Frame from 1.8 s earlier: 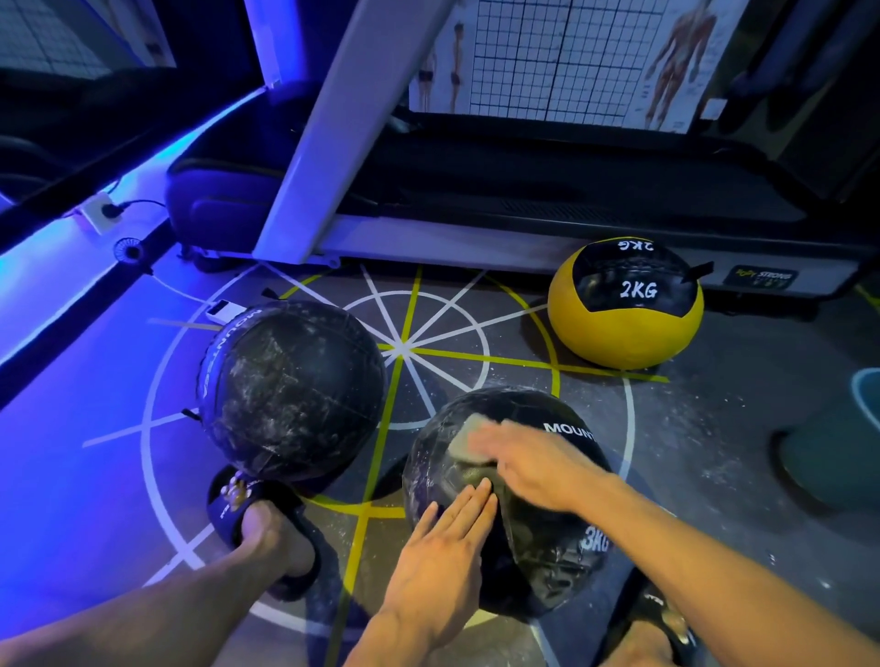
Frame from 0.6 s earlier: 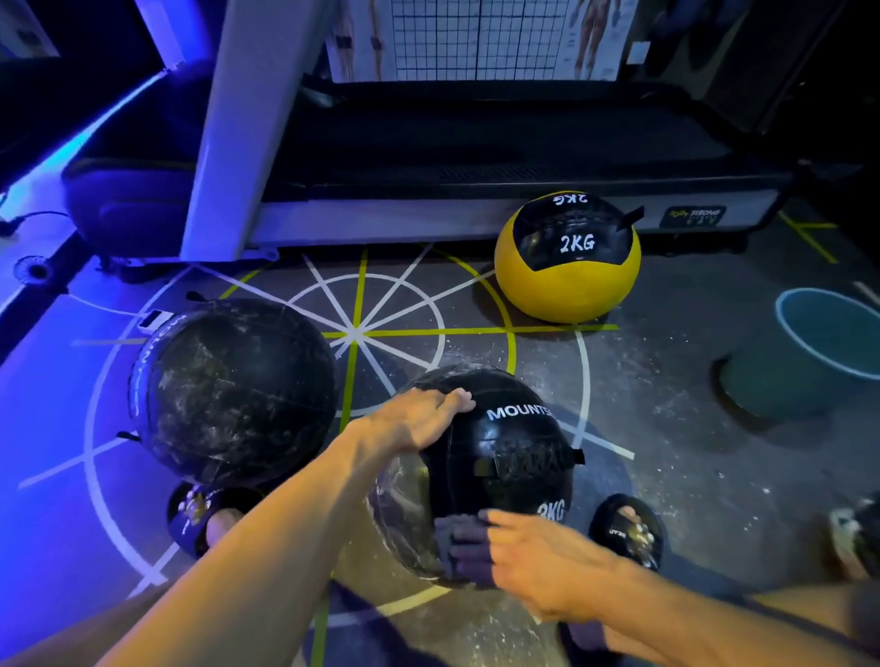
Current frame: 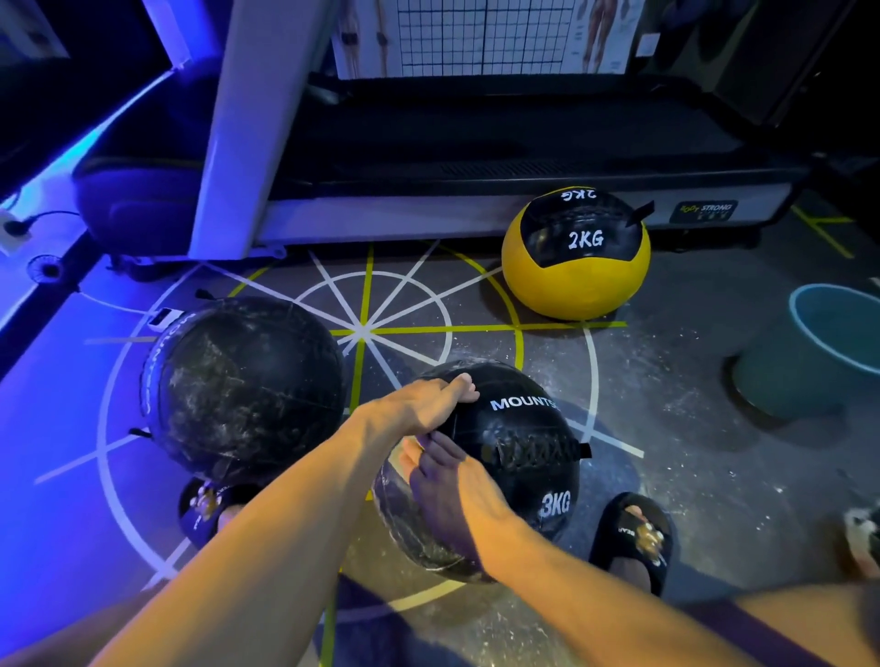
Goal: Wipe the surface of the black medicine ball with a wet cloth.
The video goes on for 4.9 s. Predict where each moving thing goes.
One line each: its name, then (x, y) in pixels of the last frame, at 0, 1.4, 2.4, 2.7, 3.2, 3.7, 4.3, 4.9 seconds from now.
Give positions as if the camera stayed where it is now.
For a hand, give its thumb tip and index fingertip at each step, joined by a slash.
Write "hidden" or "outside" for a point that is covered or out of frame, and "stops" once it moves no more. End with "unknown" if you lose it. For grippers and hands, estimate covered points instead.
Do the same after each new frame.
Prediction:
black 3KG medicine ball: (477, 472) (458, 455) (453, 456) (449, 468) (441, 466) (447, 453) (433, 452) (430, 460)
small beige cloth: (408, 462) (478, 483) (498, 455) (478, 471) (453, 495) (473, 485) (509, 444) (490, 480)
left hand: (468, 373)/(479, 395) (442, 382)/(434, 372) (431, 424)/(412, 377) (429, 446)/(404, 391) (414, 450)/(380, 407) (414, 440)/(374, 403) (392, 444)/(357, 406) (442, 450)/(417, 390)
right hand: (431, 494)/(432, 486) (521, 534)/(481, 481) (514, 509)/(495, 452) (469, 527)/(463, 463) (467, 572)/(446, 500) (463, 542)/(466, 478) (508, 494)/(506, 434) (477, 531)/(477, 475)

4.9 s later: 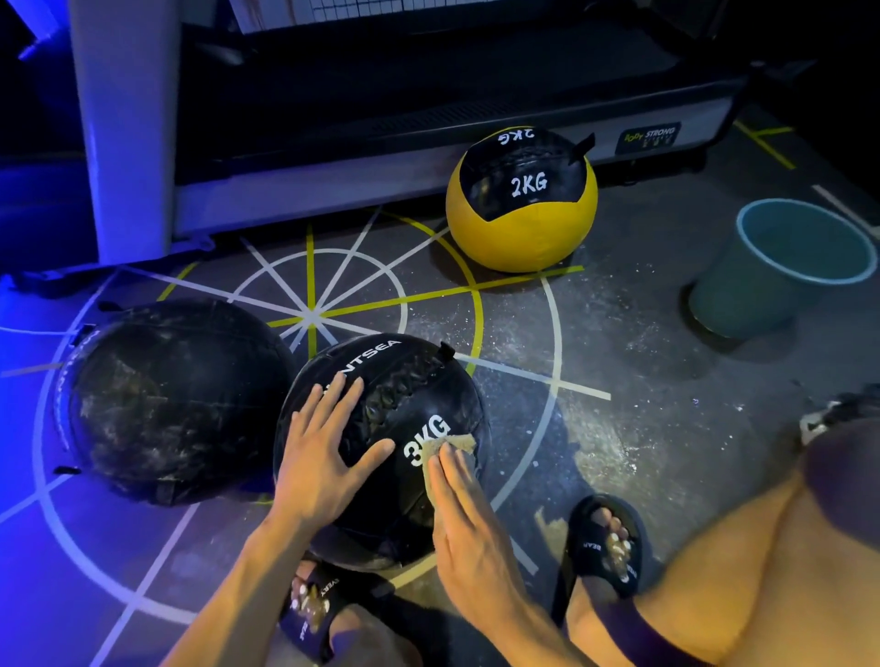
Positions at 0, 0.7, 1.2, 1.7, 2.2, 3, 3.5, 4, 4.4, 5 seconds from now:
black 3KG medicine ball: (381, 451) (378, 457) (378, 464) (381, 467) (384, 473) (424, 454) (425, 474) (425, 478) (434, 476) (452, 481)
small beige cloth: (448, 459) (476, 402) (457, 383) (407, 396) (497, 369) (475, 427) (548, 439) (520, 413) (512, 377) (529, 384)
left hand: (390, 440)/(358, 378) (381, 461)/(350, 397) (384, 473)/(351, 408) (388, 480)/(356, 415) (389, 494)/(360, 424) (399, 473)/(380, 408) (413, 480)/(398, 427) (441, 493)/(413, 432) (451, 487)/(422, 426) (416, 495)/(403, 444)
right hand: (441, 514)/(434, 457) (464, 415)/(476, 377) (440, 398)/(442, 363) (389, 427)/(374, 383) (519, 355)/(503, 350) (458, 388)/(472, 412) (546, 425)/(548, 410) (498, 443)/(510, 400) (514, 388)/(505, 371) (522, 406)/(522, 375)

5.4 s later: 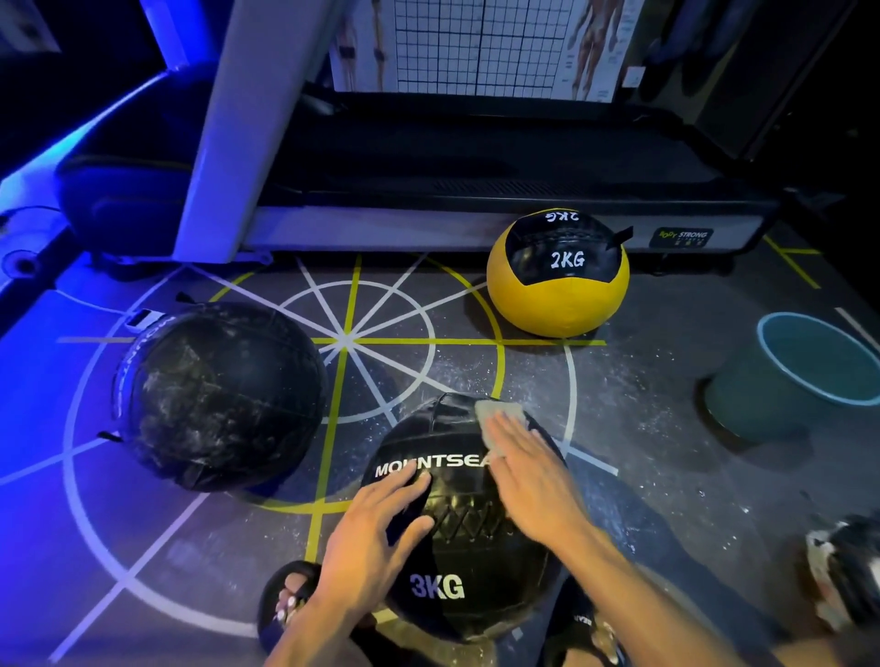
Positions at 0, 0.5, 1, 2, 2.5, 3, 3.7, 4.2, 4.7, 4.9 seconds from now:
black 3KG medicine ball: (463, 517) (475, 526) (497, 532) (481, 529) (477, 532) (492, 538) (508, 533) (520, 533) (517, 534) (522, 529)
small beige cloth: (502, 421) (529, 425) (566, 458) (549, 426) (489, 436) (545, 424) (523, 428) (519, 428) (458, 445) (513, 410)
left hand: (433, 518)/(430, 474) (464, 518)/(461, 473) (469, 520)/(470, 474) (489, 528)/(492, 492) (498, 534)/(502, 498) (463, 540)/(470, 509) (484, 559)/(494, 520) (490, 579)/(508, 528) (485, 569)/(507, 525) (483, 559)/(502, 516)
right hand: (500, 445)/(501, 407) (524, 448)/(522, 418) (545, 486)/(559, 444) (541, 441)/(527, 413) (492, 458)/(466, 441) (533, 437)/(524, 434) (545, 448)/(529, 411) (532, 461)/(508, 423) (473, 469)/(443, 450) (524, 412)/(510, 401)

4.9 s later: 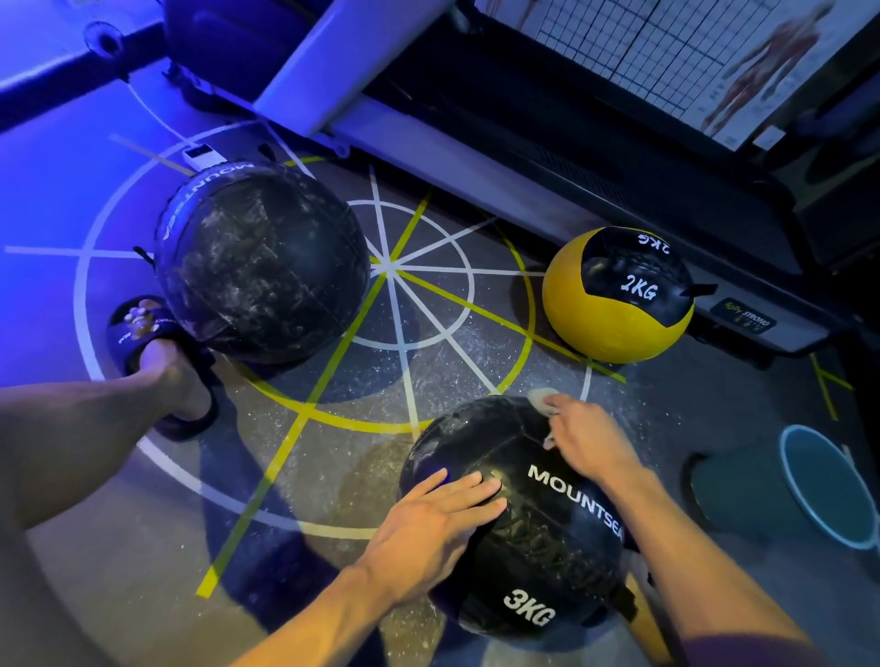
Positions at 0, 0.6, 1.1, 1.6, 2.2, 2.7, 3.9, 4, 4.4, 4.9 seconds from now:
black 3KG medicine ball: (514, 518) (514, 507) (513, 501) (509, 496) (504, 500) (505, 498) (516, 521) (517, 528) (526, 545) (518, 538)
small beige cloth: (547, 407) (530, 401) (503, 390) (484, 389) (444, 404) (421, 430) (541, 421) (538, 435) (483, 444) (483, 432)
left hand: (469, 529)/(503, 500) (479, 514)/(517, 486) (480, 509)/(515, 482) (472, 502)/(503, 455) (480, 498)/(489, 459) (477, 492)/(488, 458) (478, 512)/(484, 475) (484, 509)/(488, 473) (486, 534)/(498, 507) (472, 527)/(488, 500)
right hand: (560, 414)/(546, 398) (531, 418)/(521, 396) (517, 388)/(499, 384) (488, 401)/(475, 388) (440, 408)/(443, 423) (414, 432)/(429, 443) (548, 448)/(529, 421) (540, 468)/(527, 426) (479, 464)/(471, 480) (492, 433)/(473, 433)

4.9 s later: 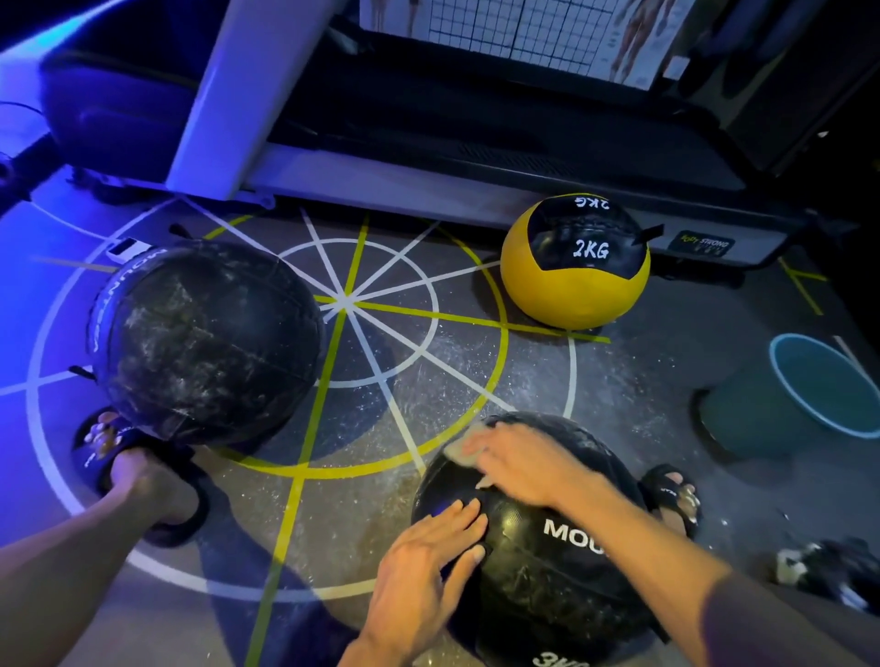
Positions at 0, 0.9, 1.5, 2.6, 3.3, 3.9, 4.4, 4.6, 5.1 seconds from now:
black 3KG medicine ball: (532, 546) (539, 557) (543, 551) (545, 559) (540, 554) (539, 551) (538, 550) (525, 543) (508, 540)
small beige cloth: (469, 447) (597, 439) (626, 476) (524, 440) (519, 429) (466, 445) (613, 424) (621, 396) (510, 433)
left hand: (483, 550)/(492, 516) (479, 549)/(485, 501) (497, 533)/(503, 476) (495, 555)/(498, 499) (499, 550)/(505, 494) (493, 543)/(497, 497) (478, 539)/(481, 483) (445, 533)/(449, 474) (476, 529)/(456, 446)
right hand: (477, 447)/(461, 450) (601, 422)/(581, 418) (629, 483)/(620, 451) (533, 452)/(507, 436) (512, 434)/(496, 439) (462, 464)/(450, 467) (643, 420)/(626, 399) (635, 414)/(619, 386) (507, 477)/(491, 421)

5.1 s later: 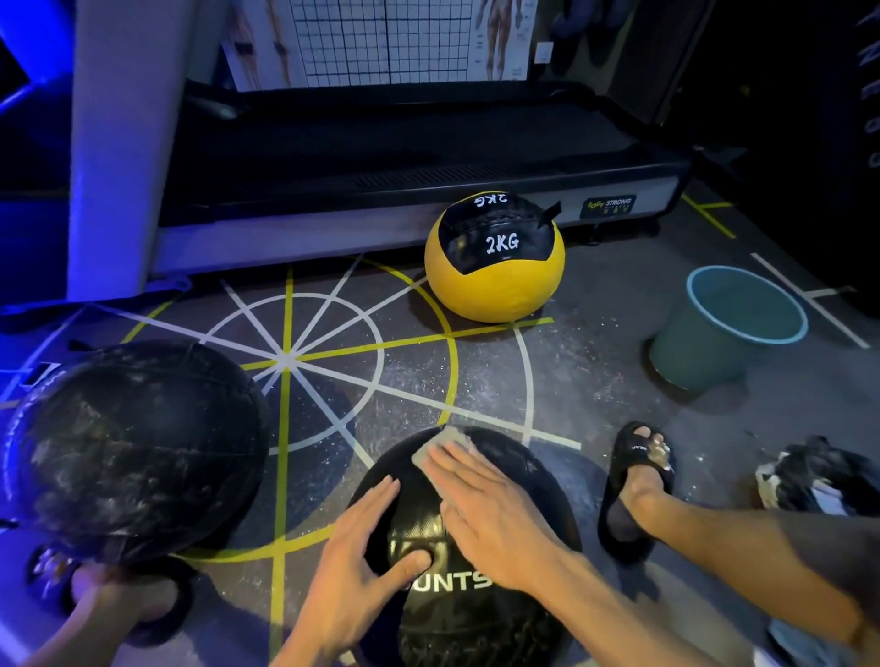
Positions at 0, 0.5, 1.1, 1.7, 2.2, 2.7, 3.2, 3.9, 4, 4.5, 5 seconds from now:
black 3KG medicine ball: (465, 558) (463, 567) (453, 565) (460, 565) (460, 563) (461, 564) (461, 565) (435, 560) (428, 560) (418, 558) (411, 557)
small beige cloth: (443, 451) (434, 452) (508, 466) (482, 429) (441, 429) (445, 423) (451, 435) (460, 455) (492, 465) (569, 466) (474, 445)
left hand: (430, 558)/(399, 479) (427, 571)/(396, 492) (414, 568)/(388, 491) (434, 567)/(403, 490) (438, 566)/(406, 492) (435, 570)/(402, 495) (435, 572)/(402, 495) (380, 565)/(358, 490) (362, 564)/(342, 489) (417, 529)/(401, 469) (426, 536)/(404, 474)
right hand: (447, 496)/(424, 444) (441, 478)/(408, 457) (528, 497)/(508, 451) (483, 433)/(469, 428) (449, 429)/(438, 440) (449, 417)/(444, 427) (433, 426)/(420, 424) (471, 487)/(453, 440) (500, 502)/(484, 455) (579, 476)/(560, 441) (448, 453)/(457, 424)

